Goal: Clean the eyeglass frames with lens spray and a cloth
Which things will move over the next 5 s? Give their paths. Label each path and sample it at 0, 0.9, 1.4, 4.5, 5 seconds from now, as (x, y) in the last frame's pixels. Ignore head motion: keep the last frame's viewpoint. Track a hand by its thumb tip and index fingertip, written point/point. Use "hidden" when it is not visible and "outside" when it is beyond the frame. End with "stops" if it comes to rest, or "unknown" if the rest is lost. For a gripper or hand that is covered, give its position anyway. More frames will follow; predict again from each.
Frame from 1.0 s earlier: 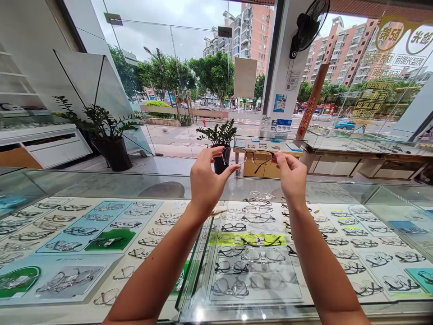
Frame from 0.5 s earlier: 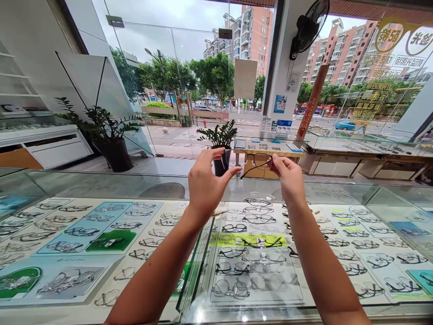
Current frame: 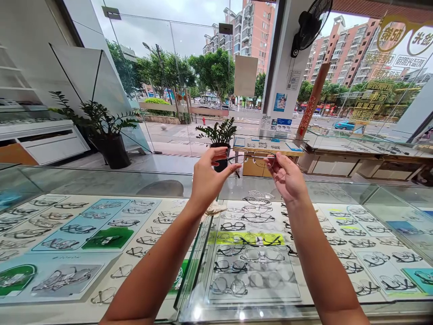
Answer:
thin dark-rimmed eyeglasses: (252, 162) (249, 177) (249, 179) hidden hidden
left hand: (240, 163)/(228, 149) (245, 187)/(242, 161) (248, 180)/(242, 153) (259, 216)/(258, 219) (260, 224)/(260, 227)
right hand: (277, 154)/(275, 156) (252, 178)/(252, 182) (252, 177)/(252, 181) (344, 175)/(350, 148) (284, 192)/(281, 194)

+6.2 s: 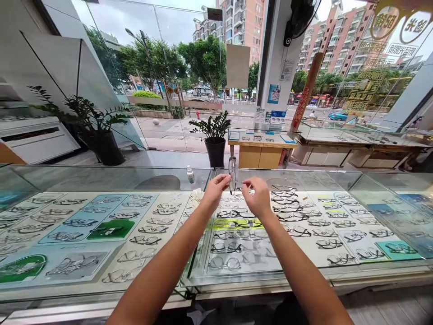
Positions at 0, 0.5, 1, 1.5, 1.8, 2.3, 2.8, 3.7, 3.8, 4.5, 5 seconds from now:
thin dark-rimmed eyeglasses: (232, 175) (236, 184) (236, 184) (233, 187) (233, 184) (234, 184) (216, 175) (238, 184) (239, 185) (248, 180) (247, 178)
small lens spray bottle: (190, 174) (190, 174) (190, 174) (190, 174) (190, 174) (190, 174) (190, 174) (190, 174) (190, 174) (188, 176) (208, 180)
left hand: (233, 176)/(232, 178) (236, 185)/(236, 185) (236, 185)/(235, 186) (230, 187)/(229, 189) (231, 185)/(231, 187) (232, 186)/(233, 187) (218, 173)/(217, 177) (236, 186)/(237, 187) (236, 186)/(239, 188) (200, 173)/(189, 168) (200, 164)/(209, 183)
right hand: (246, 185)/(243, 186) (241, 188)/(235, 185) (249, 185)/(246, 185) (263, 181)/(257, 180) (245, 188)/(240, 186) (237, 192)/(233, 189) (238, 191)/(239, 190) (235, 190)/(236, 185) (236, 188)/(237, 185) (246, 182)/(244, 184) (245, 182)/(244, 183)

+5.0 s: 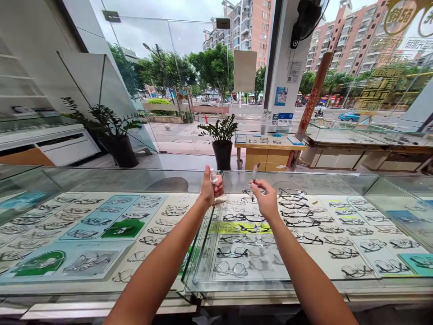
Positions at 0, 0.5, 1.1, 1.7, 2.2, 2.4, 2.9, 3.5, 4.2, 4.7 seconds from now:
thin dark-rimmed eyeglasses: (254, 181) (245, 189) (231, 196) (247, 186) (246, 187) (247, 187) (248, 187) (248, 187) (250, 186) (240, 193)
small lens spray bottle: (214, 181) (215, 189) (219, 193) (226, 196) (188, 183) stops
left hand: (207, 165)/(216, 185) (213, 175)/(221, 195) (228, 182)/(224, 199) (238, 191)/(227, 202) (195, 183)/(192, 180) (194, 186)/(191, 183) (194, 180)/(184, 172) (225, 196)/(225, 196) (221, 175)/(218, 171) (233, 183)/(232, 185)
right hand: (252, 185)/(250, 186) (240, 193)/(238, 196) (232, 200)/(231, 205) (244, 190)/(241, 192) (246, 188)/(244, 191) (246, 188)/(244, 191) (247, 188)/(245, 190) (247, 188)/(245, 190) (247, 187)/(245, 190) (238, 195)/(237, 199)

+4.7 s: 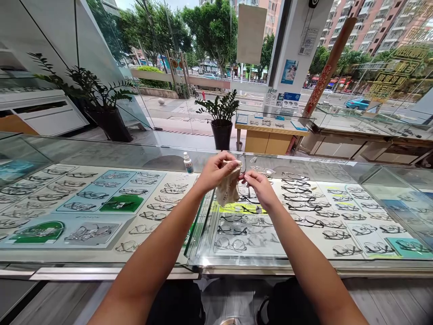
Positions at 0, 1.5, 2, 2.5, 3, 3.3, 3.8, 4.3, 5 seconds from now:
beige cleaning cloth: (228, 184) (253, 163) (250, 164) (245, 167) (246, 167) (246, 167) (248, 170) (249, 167) (244, 169)

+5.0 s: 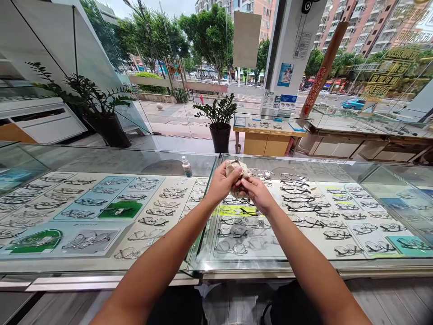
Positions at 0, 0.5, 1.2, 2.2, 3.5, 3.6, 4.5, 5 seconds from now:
thin dark-rimmed eyeglasses: (240, 179) (240, 178) (241, 178) (252, 171) stops
beige cleaning cloth: (237, 172) (237, 170) (240, 175) (249, 186) (242, 184) stops
left hand: (243, 167)/(238, 171) (244, 171)/(239, 170) (241, 167)/(239, 173) (251, 178)/(255, 178) (249, 174)/(250, 173) (248, 172)/(250, 173) stops
right hand: (241, 180)/(236, 185) (242, 179)/(239, 183) (241, 180)/(237, 185) (255, 169)/(250, 172) (250, 173)/(246, 173) (250, 172)/(246, 173) (250, 173)/(245, 174) (249, 173)/(244, 176)

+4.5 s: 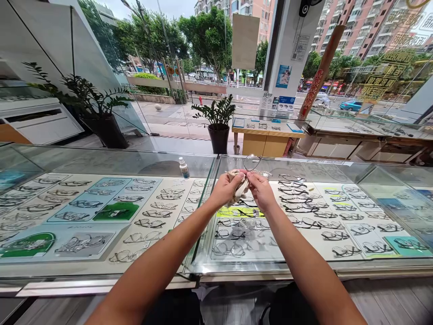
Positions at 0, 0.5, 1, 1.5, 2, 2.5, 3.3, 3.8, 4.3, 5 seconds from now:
thin dark-rimmed eyeglasses: (248, 172) (248, 173) (248, 173) (256, 166) (252, 164) (247, 176) (249, 183) (238, 165) stops
beige cleaning cloth: (239, 185) (239, 183) (238, 185) (214, 178) (226, 190) hidden hidden (228, 191) stops
left hand: (245, 174)/(248, 174) (243, 172)/(247, 174) (244, 172)/(248, 175) (205, 153)/(213, 160) (233, 180)/(226, 175) (243, 182)/(238, 159) (243, 185)/(239, 166) (233, 168)/(217, 157) stops
right hand: (247, 174)/(243, 175) (246, 174)/(242, 177) (247, 174)/(242, 176) (262, 166)/(256, 168) (259, 169)/(253, 174) (252, 178)/(249, 185) (254, 171)/(251, 184) (252, 173)/(259, 161) stops

